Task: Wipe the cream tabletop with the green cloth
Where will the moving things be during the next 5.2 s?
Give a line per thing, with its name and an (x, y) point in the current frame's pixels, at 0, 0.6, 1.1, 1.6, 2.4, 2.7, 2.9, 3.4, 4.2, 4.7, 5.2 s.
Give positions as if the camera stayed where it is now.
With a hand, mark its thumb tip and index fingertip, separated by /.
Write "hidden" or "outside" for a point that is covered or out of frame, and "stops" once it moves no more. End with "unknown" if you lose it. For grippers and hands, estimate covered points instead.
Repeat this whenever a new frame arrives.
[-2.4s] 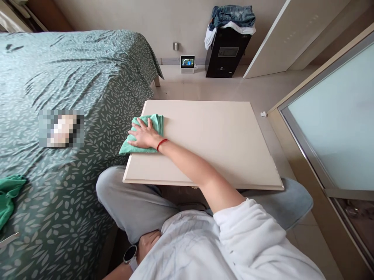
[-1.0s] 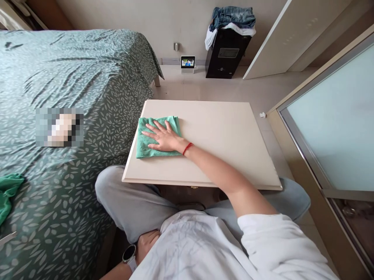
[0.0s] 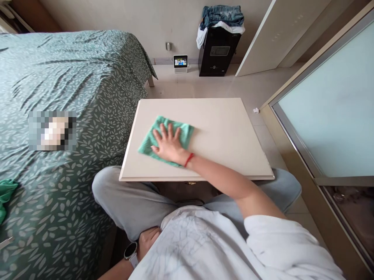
folded mint green cloth: (166, 141) (227, 144) (194, 154) (143, 165) (240, 123) (210, 108) (169, 107) (149, 128) (192, 130) (147, 143) (243, 137)
right hand: (151, 147)/(153, 131) (214, 144)/(211, 132) (177, 157)/(180, 140) (130, 180)/(126, 162) (230, 119)/(235, 111) (197, 106)/(202, 97) (158, 108)/(160, 98) (145, 135)/(134, 130) (179, 135)/(180, 121) (132, 146)/(128, 135) (230, 127)/(233, 119)

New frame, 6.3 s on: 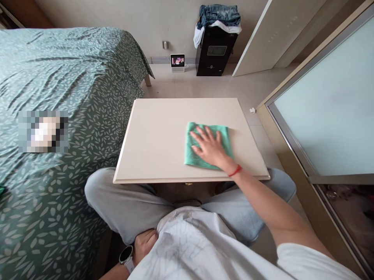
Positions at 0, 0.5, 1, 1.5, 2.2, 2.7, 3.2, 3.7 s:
folded mint green cloth: (208, 145) (203, 159) (136, 169) (251, 160) (134, 155) (243, 135) (180, 129) (168, 127)
right hand: (193, 146)/(189, 134) (186, 157)/(190, 142) (118, 181)/(115, 166) (242, 150)/(244, 139) (115, 161)/(114, 148) (228, 127)/(230, 118) (166, 130)/(169, 117) (155, 129)/(152, 118)

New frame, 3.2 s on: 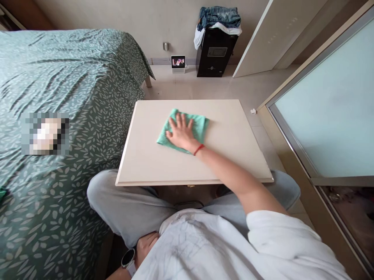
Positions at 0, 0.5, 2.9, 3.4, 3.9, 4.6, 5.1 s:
folded mint green cloth: (182, 131) (170, 128) (146, 116) (209, 121) (223, 135) (185, 144) (229, 150)
right hand: (168, 131)/(171, 119) (157, 130)/(153, 119) (130, 120)/(131, 111) (197, 121)/(194, 112) (206, 132)/(213, 122) (170, 148)/(166, 135) (211, 145)/(217, 133)

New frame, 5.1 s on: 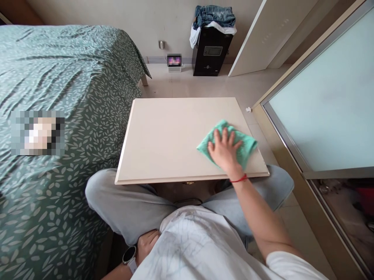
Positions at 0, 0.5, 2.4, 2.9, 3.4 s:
folded mint green cloth: (227, 147) (134, 167) (140, 126) (217, 115) (181, 127)
right hand: (209, 142)/(214, 131) (114, 188)/(104, 173) (124, 133)/(121, 127) (203, 115)/(202, 107) (165, 129)/(167, 117)

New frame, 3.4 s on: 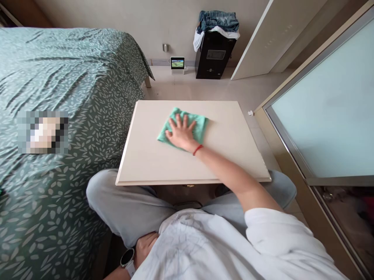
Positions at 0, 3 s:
folded mint green cloth: (182, 129) (204, 108)
right hand: (167, 131)/(169, 119) (188, 105)/(193, 98)

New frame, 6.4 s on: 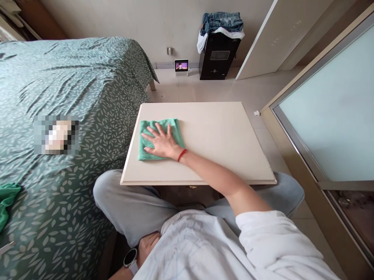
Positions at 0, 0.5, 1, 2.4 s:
folded mint green cloth: (160, 139) (242, 139) (157, 150) (135, 170)
right hand: (143, 149)/(140, 135) (229, 133)/(233, 124) (140, 160)/(137, 144) (116, 187)/(114, 171)

